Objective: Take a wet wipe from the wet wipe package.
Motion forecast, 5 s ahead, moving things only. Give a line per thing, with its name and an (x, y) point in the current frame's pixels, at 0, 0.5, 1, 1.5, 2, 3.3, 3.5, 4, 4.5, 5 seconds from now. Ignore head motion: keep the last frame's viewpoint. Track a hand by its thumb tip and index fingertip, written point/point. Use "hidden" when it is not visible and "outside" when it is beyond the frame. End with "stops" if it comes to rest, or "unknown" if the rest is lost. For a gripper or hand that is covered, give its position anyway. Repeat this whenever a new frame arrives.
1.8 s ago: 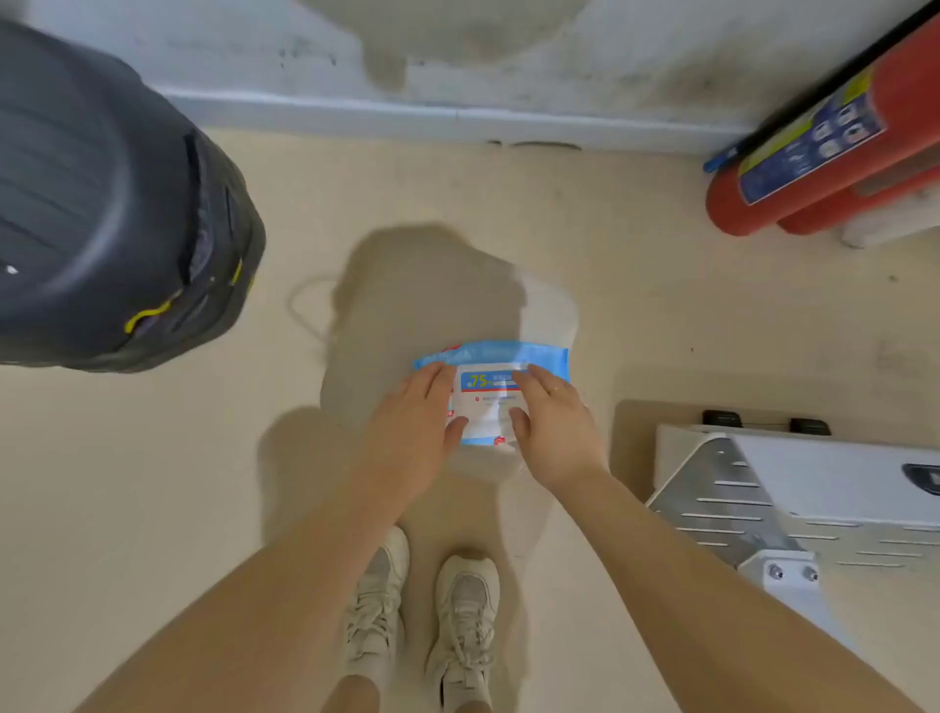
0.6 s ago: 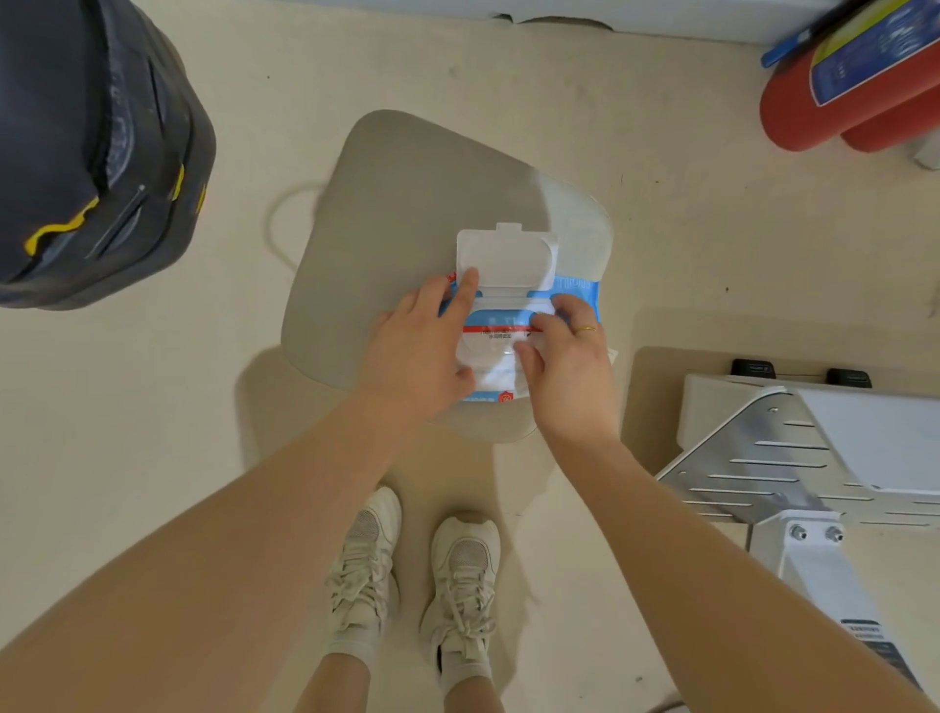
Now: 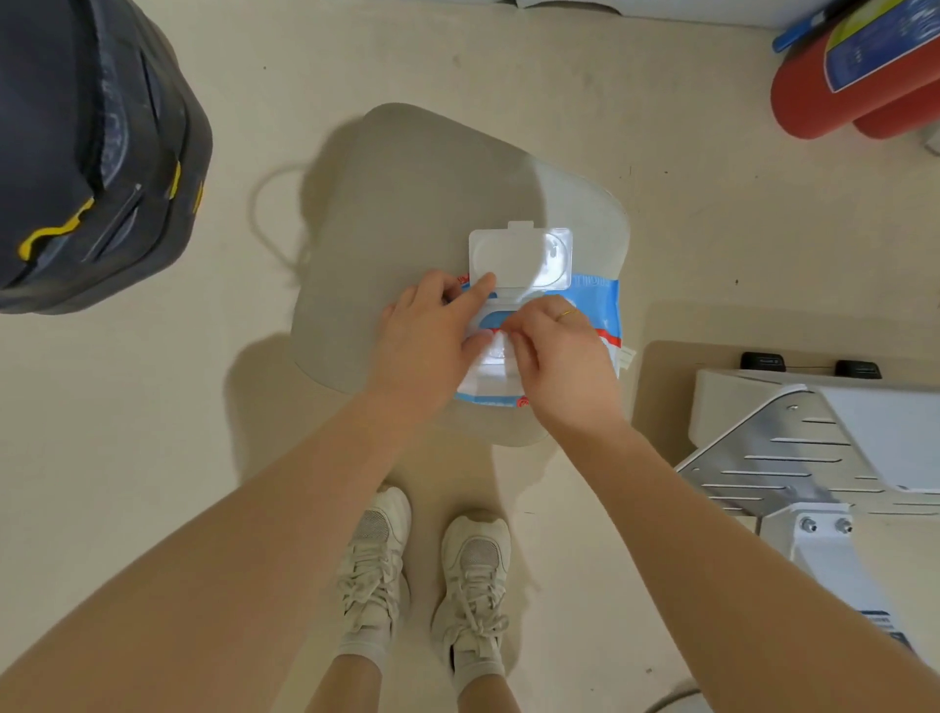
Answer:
blue and white wet wipe package: (514, 335) (508, 338) (523, 344) (530, 349) (537, 346) (564, 346) (641, 369) stops
white wet wipe: hidden hidden (525, 351) (530, 353) (568, 340) (678, 355) (664, 345) (648, 314) (585, 326) (566, 329)
left hand: (485, 327)/(486, 268) (483, 334)/(484, 266) (493, 331)/(490, 261) (486, 340)/(498, 308) (496, 352)/(498, 345) (542, 338)/(533, 340) (595, 300)/(616, 322) (618, 312)/(635, 304) (580, 302)/(588, 346) (582, 334)/(592, 304)
right hand: (524, 331)/(509, 326) (544, 399)/(537, 363) (553, 341)/(557, 345) (546, 341)/(543, 313) (594, 336)/(609, 345) (722, 311)/(706, 300) (721, 307)/(679, 287) (716, 317)/(752, 291) (600, 321)/(602, 313) (592, 333)/(619, 331)

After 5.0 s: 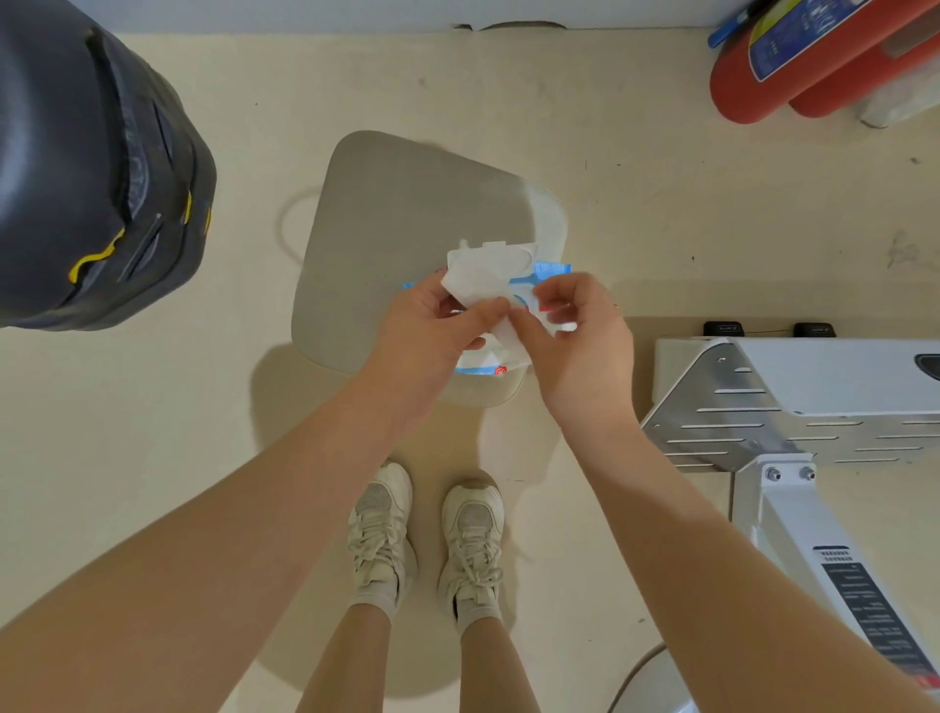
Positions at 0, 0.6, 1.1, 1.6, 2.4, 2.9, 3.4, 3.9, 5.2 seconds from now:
white wet wipe: (491, 297) (529, 283) (511, 291) (503, 295) (492, 316) (527, 343) (521, 327) (526, 346) (537, 334)
left hand: (503, 300)/(506, 276) (501, 251)/(492, 244) (502, 264)/(517, 249) (502, 271)/(519, 261) (481, 289)/(493, 269) (519, 330)/(545, 294) (487, 328)/(474, 327) (394, 326)/(420, 320) (482, 309)/(484, 321)
right hand: (512, 299)/(528, 295) (549, 273)/(546, 259) (540, 281)/(554, 268) (553, 276)/(548, 279) (543, 326)/(542, 311) (553, 319)/(549, 308) (554, 333)/(577, 331) (645, 349)/(638, 332) (566, 333)/(562, 316)

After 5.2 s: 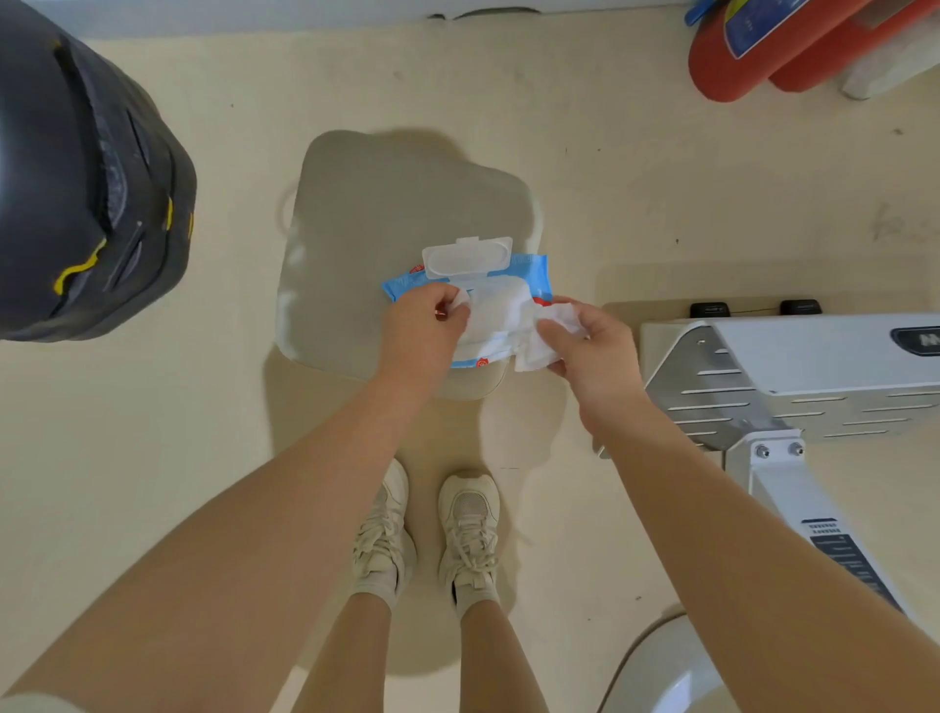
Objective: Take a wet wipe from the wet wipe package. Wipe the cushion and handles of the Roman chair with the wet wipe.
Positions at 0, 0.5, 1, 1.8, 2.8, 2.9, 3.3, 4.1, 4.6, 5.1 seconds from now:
white wet wipe: (514, 326) (464, 335) (514, 328) (749, 463) hidden hidden hidden hidden hidden hidden
left hand: (458, 304)/(461, 316) (451, 313)/(454, 311) (423, 363)/(446, 332) (659, 339)/(725, 342) unknown
right hand: (542, 324)/(538, 307) (475, 337)/(453, 308) (540, 318)/(485, 256) (752, 403)/(793, 391) unknown

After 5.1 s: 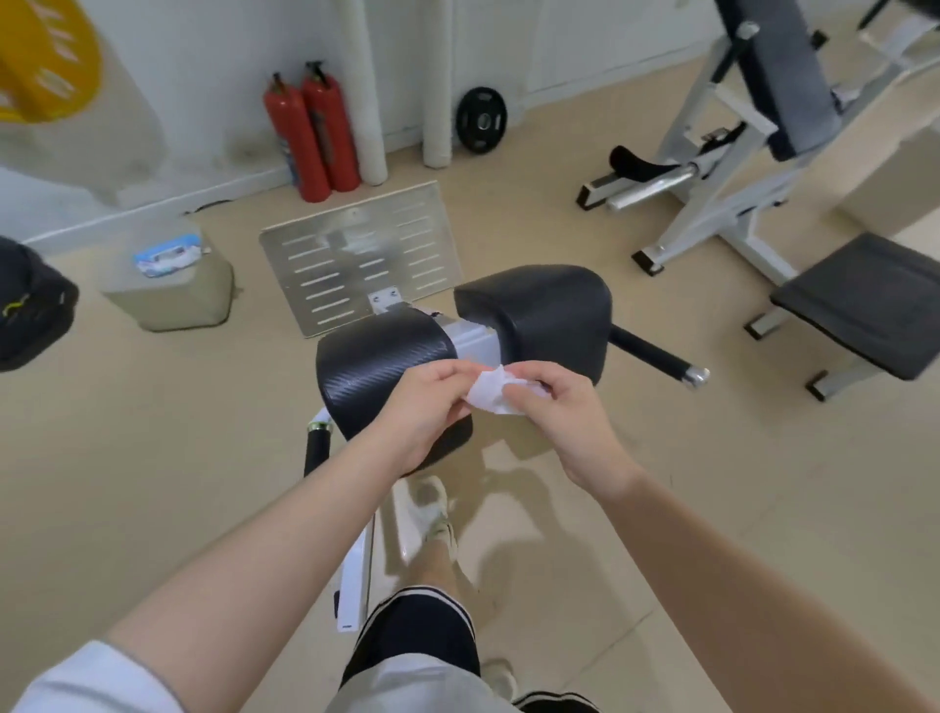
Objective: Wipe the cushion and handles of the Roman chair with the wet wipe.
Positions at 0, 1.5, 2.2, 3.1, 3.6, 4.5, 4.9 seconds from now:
white wet wipe: (496, 391) hidden (312, 342) (339, 334) (324, 347) (397, 310) (400, 310)
left hand: (481, 381)/(497, 375) (333, 347)/(333, 337) (334, 344)/(333, 337) (335, 342)/(332, 340) (333, 347)/(318, 362) (344, 346)/(337, 351) (343, 347)/(328, 348)
right hand: (497, 388)/(496, 376) (324, 333)/(321, 345) (313, 334)/(304, 342) (337, 322)/(342, 332) (320, 332)/(321, 341) (398, 303)/(392, 311) (403, 302)/(395, 309)

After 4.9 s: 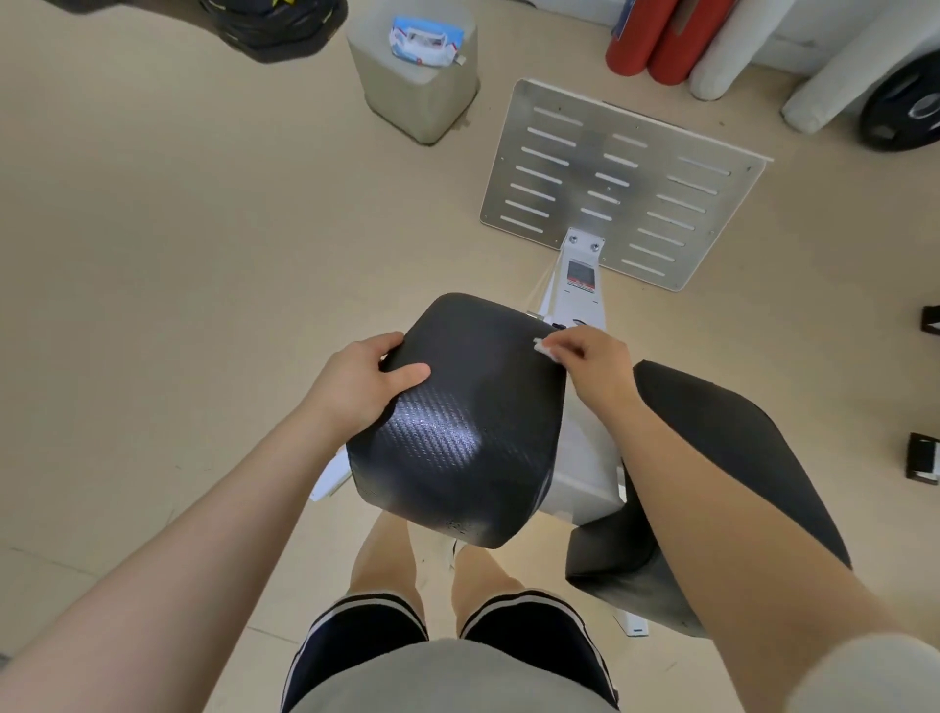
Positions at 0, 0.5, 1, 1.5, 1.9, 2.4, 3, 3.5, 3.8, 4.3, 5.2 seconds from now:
white wet wipe: (543, 347) (503, 367) (415, 359) (362, 399) (365, 395) (514, 419) (495, 437) (516, 468) (354, 413) (374, 442) (456, 501)
left hand: (426, 363)/(418, 338) (427, 366)/(411, 331) (377, 401)/(403, 351) (339, 348)/(378, 348) (350, 383)/(383, 367) (374, 421)/(393, 358) (365, 419)/(396, 363) (362, 424)/(363, 378) (307, 417)/(373, 415) (309, 404)/(370, 403) (330, 442)/(369, 414)
right hand: (555, 342)/(540, 338) (506, 352)/(490, 353) (418, 336)/(402, 335) (359, 374)/(347, 372) (377, 370)/(375, 365) (527, 427)/(534, 405) (504, 444)/(521, 417) (515, 472)/(518, 472) (357, 463)/(351, 449) (378, 458)/(369, 445) (474, 519)/(469, 508)

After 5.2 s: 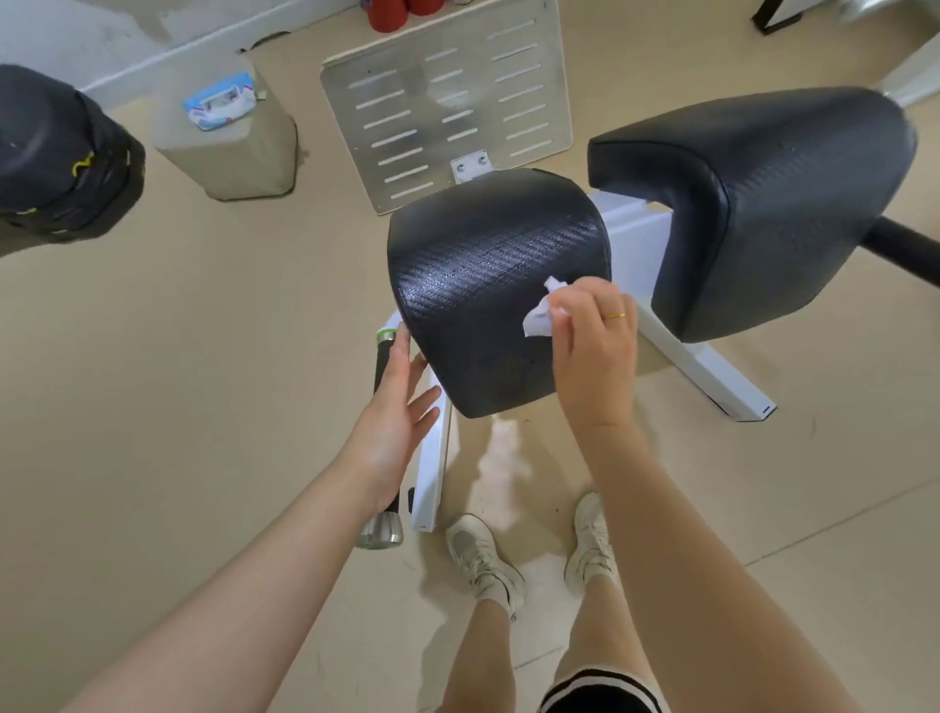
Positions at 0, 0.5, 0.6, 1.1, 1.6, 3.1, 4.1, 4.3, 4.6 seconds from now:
white wet wipe: (543, 312) (533, 338) (578, 314) (557, 332) (606, 344) (523, 388) (578, 333) (509, 412) (542, 255)
left hand: (399, 329)/(414, 304) (428, 360)/(438, 329) (443, 355)/(438, 322) (446, 378)/(452, 343) (451, 383)/(447, 349) (448, 410)/(453, 371) (450, 404)/(449, 371) (437, 401)/(454, 371) (378, 350)/(399, 322)
right hand: (570, 311)/(559, 307) (550, 332)/(529, 341) (600, 309)/(587, 313) (581, 335)/(559, 334) (621, 346)/(605, 351) (535, 399)/(523, 388) (580, 342)/(570, 347) (531, 419)/(511, 413) (547, 240)/(538, 253)

